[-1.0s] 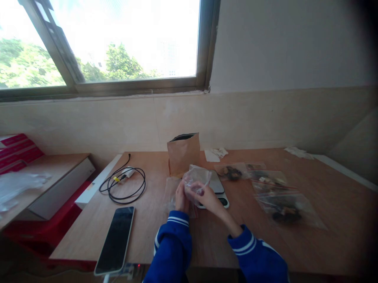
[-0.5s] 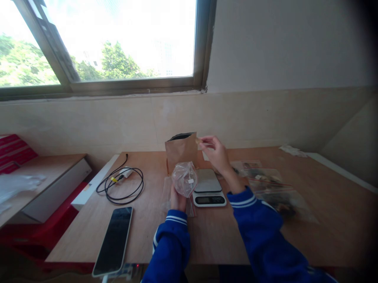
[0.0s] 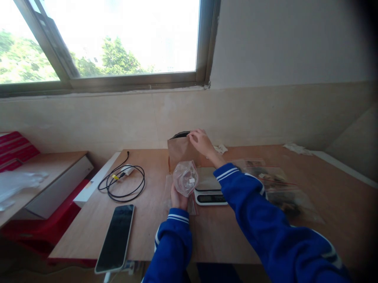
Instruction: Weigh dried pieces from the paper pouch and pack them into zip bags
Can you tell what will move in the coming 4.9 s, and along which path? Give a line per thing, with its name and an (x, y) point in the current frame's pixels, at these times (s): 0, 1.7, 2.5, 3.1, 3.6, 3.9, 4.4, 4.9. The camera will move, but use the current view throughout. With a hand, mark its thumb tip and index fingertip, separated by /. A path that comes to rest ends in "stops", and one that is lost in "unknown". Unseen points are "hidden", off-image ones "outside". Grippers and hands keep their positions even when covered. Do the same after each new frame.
clear zip bag: (185, 178) (200, 208) (181, 187) (180, 194) stops
clear zip bag: (236, 169) (236, 169) (236, 169) (236, 169) (231, 170) (234, 170) (254, 193) (247, 219)
left hand: (178, 178)/(183, 174) (190, 191)/(192, 188) (179, 192)/(173, 182) (179, 194)/(176, 183) (179, 194)/(176, 184) (180, 198)/(176, 187) (181, 200)/(181, 193) (229, 218)/(225, 218)
right hand: (190, 136)/(187, 135) (212, 207)/(211, 198) (235, 208)/(229, 206) (234, 209)/(227, 207) (230, 174)/(226, 167) (229, 179)/(227, 175) (264, 191)/(259, 186) (262, 203)/(247, 195)

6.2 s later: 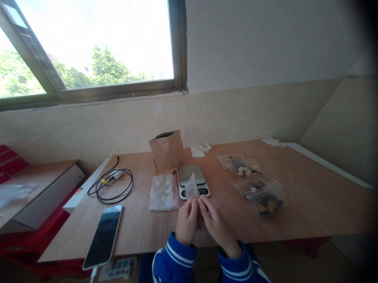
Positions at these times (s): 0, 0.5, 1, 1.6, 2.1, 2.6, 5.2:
clear zip bag: (194, 197) (204, 201) (201, 202) (193, 199) (186, 195) (182, 198) (168, 179)
bunch of dark and tan dried pieces: hidden hidden hidden hidden (191, 193) (189, 194) (169, 121)
left hand: (197, 200)/(198, 211) (182, 196)/(183, 210) (188, 202)/(204, 202) (182, 197)/(190, 192) (182, 201)/(179, 194) (176, 197)/(181, 192) (163, 183)/(168, 180)
right hand: (199, 203)/(194, 207) (226, 194)/(225, 205) (221, 196)/(214, 207) (204, 194)/(197, 192) (183, 200)/(179, 191) (181, 197)/(178, 191) (169, 124)/(169, 118)

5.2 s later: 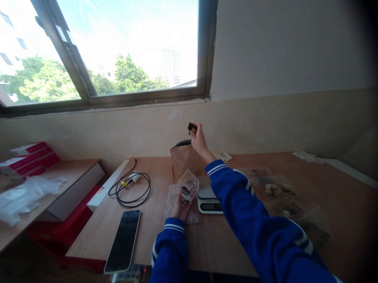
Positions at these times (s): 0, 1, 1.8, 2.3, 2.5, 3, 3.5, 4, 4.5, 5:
bunch of dark and tan dried pieces: (192, 128) (194, 137) (190, 140) (189, 143) (188, 144) (189, 142) (188, 148) hidden hidden hidden
right hand: (192, 132)/(192, 125) (194, 139)/(193, 134) (191, 139)/(187, 136) (189, 145)/(186, 144) (185, 144)/(186, 142) (184, 142)/(186, 142) (183, 149)/(186, 156) (187, 157)/(187, 156) (197, 159)/(192, 156) (189, 188)/(184, 184)

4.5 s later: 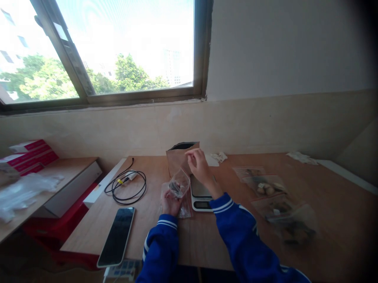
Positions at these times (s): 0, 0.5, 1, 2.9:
bunch of dark dried pieces: (176, 187) (181, 187) (185, 187) (186, 187)
left hand: (172, 190)/(175, 184) (174, 188)/(180, 185) (180, 190)/(181, 185) (180, 191)/(178, 190)
right hand: (190, 158)/(185, 155) (182, 186)/(178, 183) (182, 192)/(180, 184) (181, 184)/(179, 180)

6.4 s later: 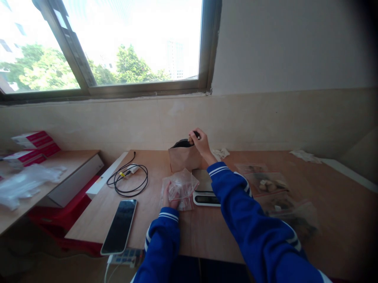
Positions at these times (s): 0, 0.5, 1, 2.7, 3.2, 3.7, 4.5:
clear zip bag: hidden hidden (189, 183) (178, 191) (174, 190) stops
clear zip bag with dried pieces: (300, 222) (300, 222) (300, 222) (313, 222) (315, 235) (228, 183) (214, 194)
right hand: (191, 132)/(190, 136) (190, 141)/(188, 138) (203, 181)/(201, 186) (294, 206)/(312, 205) (314, 220)/(341, 222) (239, 189)/(236, 182) (220, 192)/(217, 188)

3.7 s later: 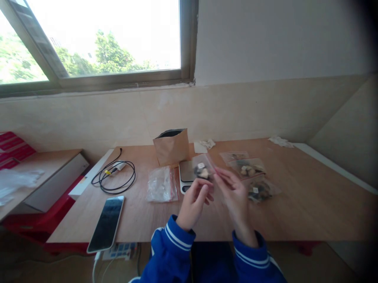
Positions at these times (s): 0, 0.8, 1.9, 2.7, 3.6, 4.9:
clear zip bag with dried pieces: (204, 172) (192, 183) (203, 187) (170, 179) stops
bunch of dark and cream dried pieces: hidden hidden (200, 187) (168, 176) (170, 173) (173, 167)
left hand: (205, 186)/(209, 188) (198, 182)/(200, 188) (193, 182)/(207, 182) (165, 175)/(172, 171) stops
right hand: (217, 177)/(216, 170) (201, 181)/(199, 178) (215, 182)/(215, 190) (168, 181)/(166, 171) (170, 177)/(166, 170) (172, 165)/(166, 164)

